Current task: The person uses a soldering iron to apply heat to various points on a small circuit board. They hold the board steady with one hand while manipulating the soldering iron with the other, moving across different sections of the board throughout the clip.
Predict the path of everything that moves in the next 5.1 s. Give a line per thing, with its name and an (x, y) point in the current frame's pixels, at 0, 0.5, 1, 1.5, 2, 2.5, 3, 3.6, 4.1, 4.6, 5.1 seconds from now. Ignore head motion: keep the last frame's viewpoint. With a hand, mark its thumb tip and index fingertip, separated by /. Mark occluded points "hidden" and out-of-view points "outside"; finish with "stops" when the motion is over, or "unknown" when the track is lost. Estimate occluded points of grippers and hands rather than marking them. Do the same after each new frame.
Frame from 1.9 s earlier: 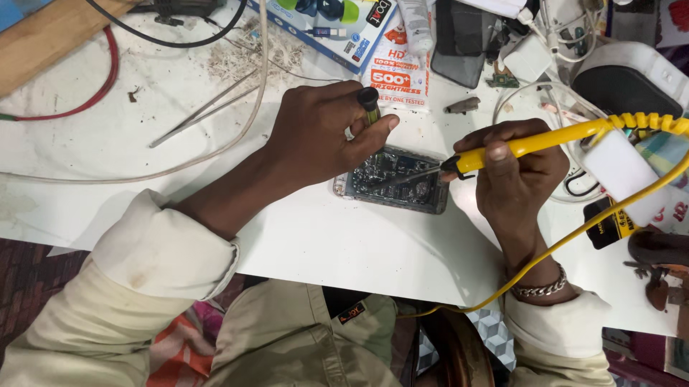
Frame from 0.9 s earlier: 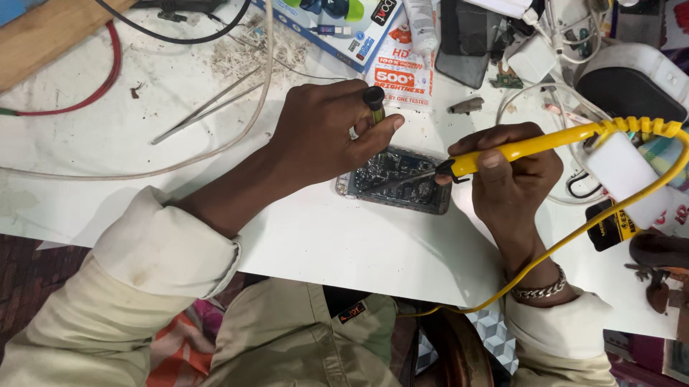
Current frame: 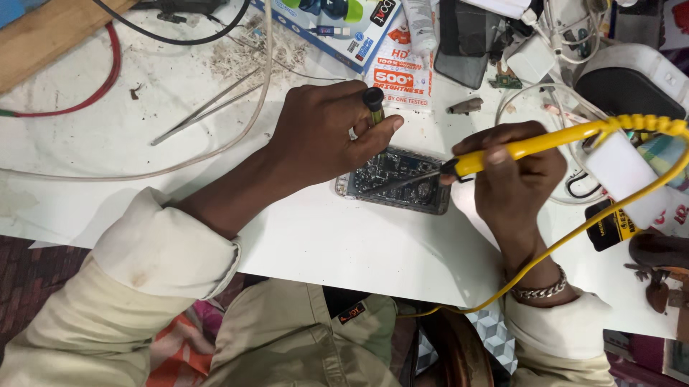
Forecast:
yellow soldering iron: (521, 148) (540, 145) (540, 145) (539, 146) (553, 148) (549, 151) (548, 151) (546, 152) (545, 150) (540, 147) (541, 147)
right hand: (498, 147)/(492, 144) (521, 133)/(510, 145) (519, 134)/(508, 146) (518, 134)/(508, 148) (538, 131)/(523, 143) (533, 133)/(517, 144) (530, 134)/(519, 145) (528, 134)/(515, 145) (528, 134)/(517, 145) (523, 133)/(509, 141) (522, 133)/(511, 142)

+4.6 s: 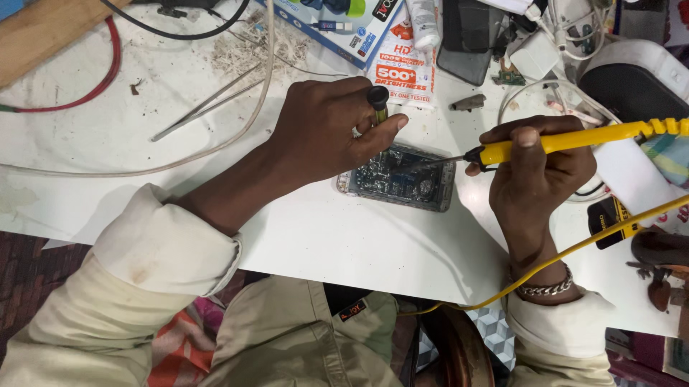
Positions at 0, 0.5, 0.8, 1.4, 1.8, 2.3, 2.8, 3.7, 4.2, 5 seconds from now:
yellow soldering iron: (548, 144) (549, 143) (549, 144) (549, 143) (554, 140) (554, 135) (555, 133) (539, 123) (533, 125) (528, 126)
left hand: (399, 124)/(363, 129) (400, 125)/(364, 126) (399, 126)/(357, 133) (399, 124)/(361, 129) (399, 124)/(366, 125) (399, 124)/(363, 127) (399, 121)/(365, 124) (384, 110)/(367, 112) (386, 119)/(367, 125) (388, 120)/(367, 124)
right hand: (531, 129)/(516, 138) (529, 129)/(517, 139) (531, 130)/(518, 139) (530, 130)/(517, 138) (537, 124)/(524, 135) (530, 121)/(524, 127) (531, 120)/(523, 127) (523, 131)/(508, 117) (510, 134)/(499, 119) (503, 135)/(494, 120)

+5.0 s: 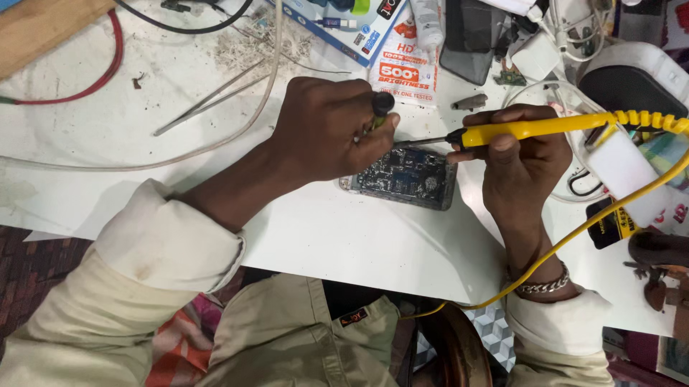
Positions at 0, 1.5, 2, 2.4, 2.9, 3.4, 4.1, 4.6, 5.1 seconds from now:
yellow soldering iron: (531, 128) (545, 129) (545, 127) (582, 137) (552, 132) (539, 130) (532, 134) stops
black and green screwdriver: (379, 117) (382, 123) (382, 122) (382, 124) (378, 116) (393, 164) (370, 135) (355, 132) (352, 132)
left hand: (392, 121)/(372, 124) (392, 125)/(356, 136) (391, 121)/(354, 138) (392, 123)/(366, 128) (395, 112)/(370, 121) (417, 184)/(381, 159) (382, 165)/(367, 140) (363, 157)/(369, 146) (364, 159)/(368, 146)
right hand: (506, 137)/(497, 121) (533, 135)/(516, 122) (531, 134)/(513, 122) (611, 128)/(558, 133) (555, 133)/(530, 125) (537, 143)/(515, 125) (527, 153)/(505, 130) stops

